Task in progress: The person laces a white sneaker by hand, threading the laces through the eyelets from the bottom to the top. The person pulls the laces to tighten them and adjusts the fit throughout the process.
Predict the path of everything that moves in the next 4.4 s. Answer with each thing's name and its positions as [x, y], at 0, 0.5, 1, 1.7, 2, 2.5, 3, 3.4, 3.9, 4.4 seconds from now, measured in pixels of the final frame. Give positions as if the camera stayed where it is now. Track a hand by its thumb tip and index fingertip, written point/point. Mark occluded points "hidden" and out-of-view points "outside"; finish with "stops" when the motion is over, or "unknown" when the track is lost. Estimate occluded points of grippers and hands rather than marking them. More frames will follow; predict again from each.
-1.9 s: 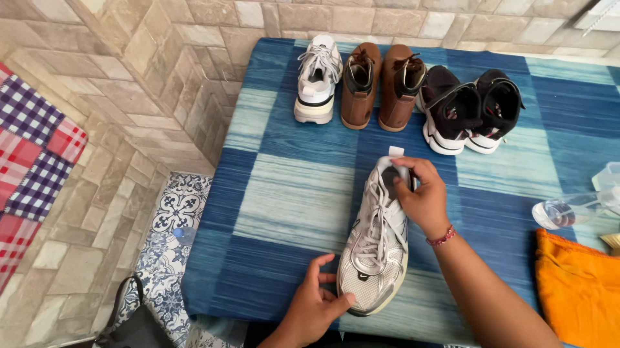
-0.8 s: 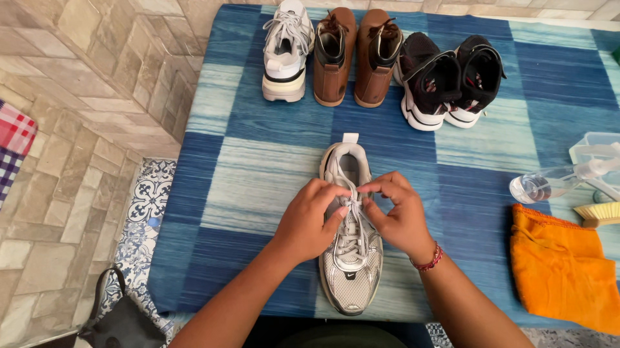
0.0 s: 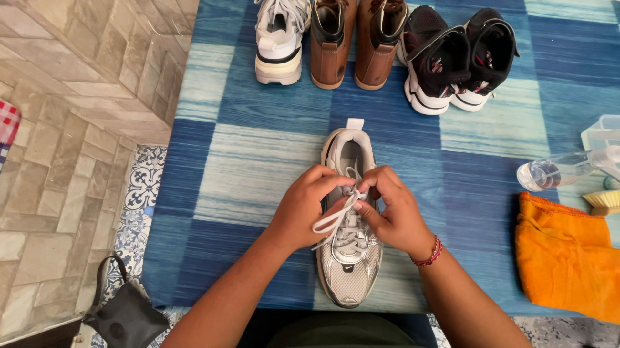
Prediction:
white shoelace: [352, 200] [351, 200] [353, 203] [362, 193] [363, 193] [359, 193] [351, 201] [341, 191] [353, 195] [352, 194]
left hand: [346, 199]/[353, 184] [348, 196]/[355, 186] [349, 198]/[353, 192] [347, 199]/[345, 198] [346, 199]/[345, 198] [347, 197]/[342, 198] [324, 178]/[324, 185] [250, 158]/[263, 173] [251, 163]/[261, 165] [275, 193]/[285, 172]
right hand: [351, 202]/[360, 192] [356, 201]/[361, 188] [358, 194]/[358, 191] [449, 139]/[446, 143] [460, 133]/[456, 137] [455, 137]/[453, 140] [374, 181]/[385, 172] [347, 210]/[354, 190] [401, 174]/[401, 178] [457, 161]/[446, 184]

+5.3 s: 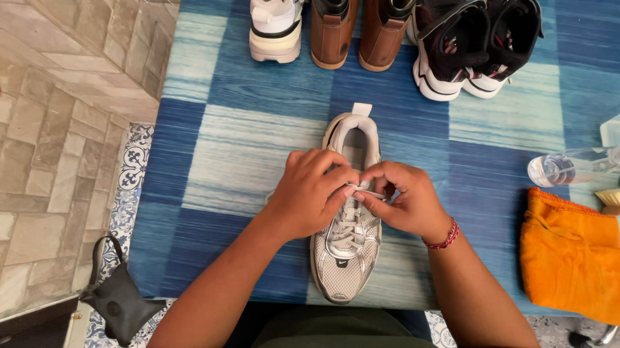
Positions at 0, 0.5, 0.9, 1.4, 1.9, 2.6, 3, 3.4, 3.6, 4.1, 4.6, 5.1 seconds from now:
left hand: [351, 189]/[351, 183] [347, 186]/[343, 187] [328, 194]/[317, 198] [286, 167]/[284, 184] [270, 130]/[270, 146] [360, 209]/[354, 183] [356, 205]/[343, 188] [359, 190]/[353, 192] [356, 189]/[352, 195] [370, 191]/[353, 190] [338, 175]/[336, 187] [365, 185]/[353, 183]
right hand: [357, 196]/[364, 182] [359, 190]/[360, 190] [372, 215]/[400, 208] [444, 149]/[445, 180] [431, 153]/[452, 172] [363, 191]/[355, 176] [369, 186]/[365, 187] stops

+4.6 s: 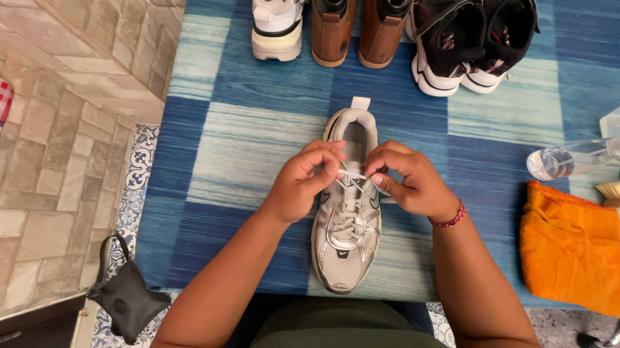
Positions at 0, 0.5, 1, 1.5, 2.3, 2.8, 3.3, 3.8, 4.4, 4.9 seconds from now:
left hand: [340, 166]/[338, 178] [366, 177]/[355, 175] [364, 178]/[354, 178] [337, 160]/[337, 173] [358, 177]/[355, 178] [328, 152]/[331, 168] [367, 180]/[356, 167] [359, 174]/[354, 174] [362, 171]/[356, 167] [364, 168]/[354, 169]

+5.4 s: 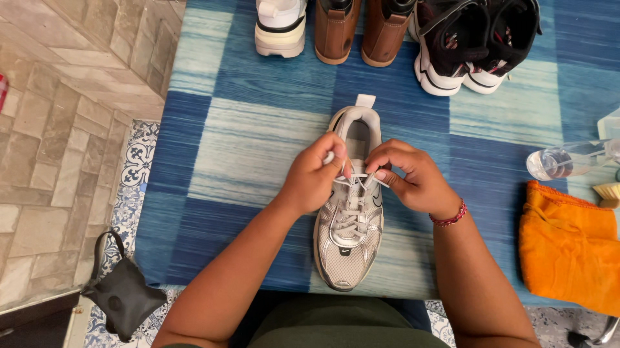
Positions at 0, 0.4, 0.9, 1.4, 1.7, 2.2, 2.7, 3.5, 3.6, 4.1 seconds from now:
white shoelace: [356, 184] [361, 184] [363, 183] [361, 182] [357, 177] [333, 180] [357, 183] [357, 184] [363, 184] [355, 180]
left hand: [344, 147]/[344, 160] [364, 180]/[362, 175] [366, 171]/[363, 172] [358, 169]/[358, 171] [350, 161]/[352, 165] [284, 126]/[281, 140] [355, 193]/[359, 170] [359, 181]/[357, 174] stops
right hand: [371, 170]/[369, 172] [372, 171]/[369, 172] [376, 175]/[370, 172] [372, 178]/[370, 171] [370, 176]/[370, 172] [352, 194]/[357, 177] [362, 185]/[366, 186] [366, 181]/[380, 184] [382, 185]/[393, 191] [358, 175]/[371, 175]

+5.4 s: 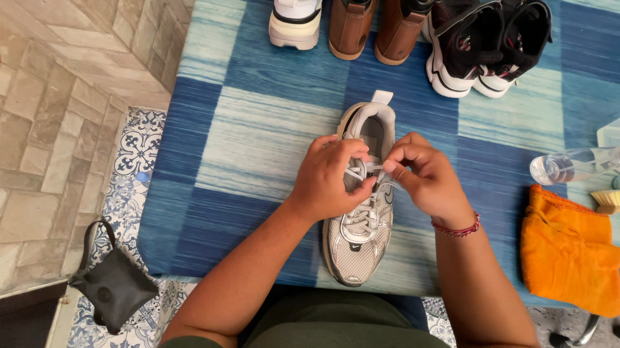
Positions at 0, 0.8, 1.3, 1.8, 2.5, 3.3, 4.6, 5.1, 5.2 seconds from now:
white shoelace: [366, 171] [361, 175] [373, 175] [377, 170] [360, 173] [364, 177] [379, 189] stops
left hand: [370, 180]/[366, 151] [370, 177]/[357, 171] [375, 177]/[359, 171] [373, 179]/[354, 174] [369, 181]/[358, 159] [369, 184]/[364, 157] [372, 193]/[368, 188] [373, 203]/[366, 197] [375, 205]/[366, 198]
right hand: [385, 165]/[389, 173] [373, 168]/[374, 161] [383, 163]/[387, 169] [433, 143]/[430, 154] [370, 169]/[373, 167] [380, 167]/[380, 166] [415, 162]/[418, 152] [384, 183]/[375, 174] [384, 182]/[375, 175]

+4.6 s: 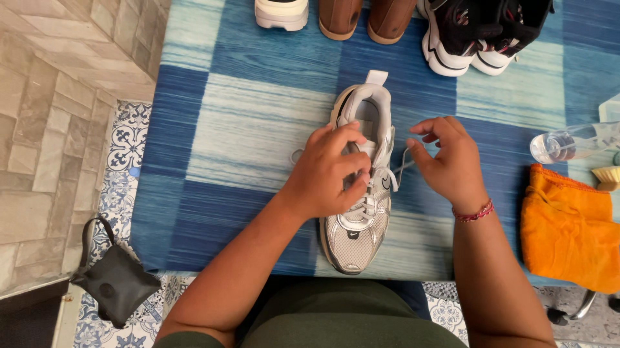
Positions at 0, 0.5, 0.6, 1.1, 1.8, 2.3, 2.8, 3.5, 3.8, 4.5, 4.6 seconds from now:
white shoelace: [374, 174] [374, 171] [375, 171] [371, 170] [365, 177] [363, 188] [366, 187] [360, 190] [362, 189] [359, 193] [358, 193]
left hand: [367, 179]/[362, 174] [369, 190]/[361, 183] [371, 191]/[361, 185] [383, 198]/[361, 192] [363, 217]/[352, 208] [367, 213]/[352, 203] [371, 202]/[362, 199] [362, 230]/[351, 225] [361, 202]/[351, 202] [359, 229]/[350, 228] [358, 233]/[350, 232]
right hand: [411, 145]/[414, 135] [379, 168]/[370, 159] [379, 167]/[370, 160] [378, 170]/[370, 161] [374, 171]/[368, 161] [381, 185]/[370, 193] [367, 220]/[357, 226] [380, 193]/[367, 200] [374, 207]/[361, 216] [374, 207]/[368, 200] [372, 205]/[365, 197]

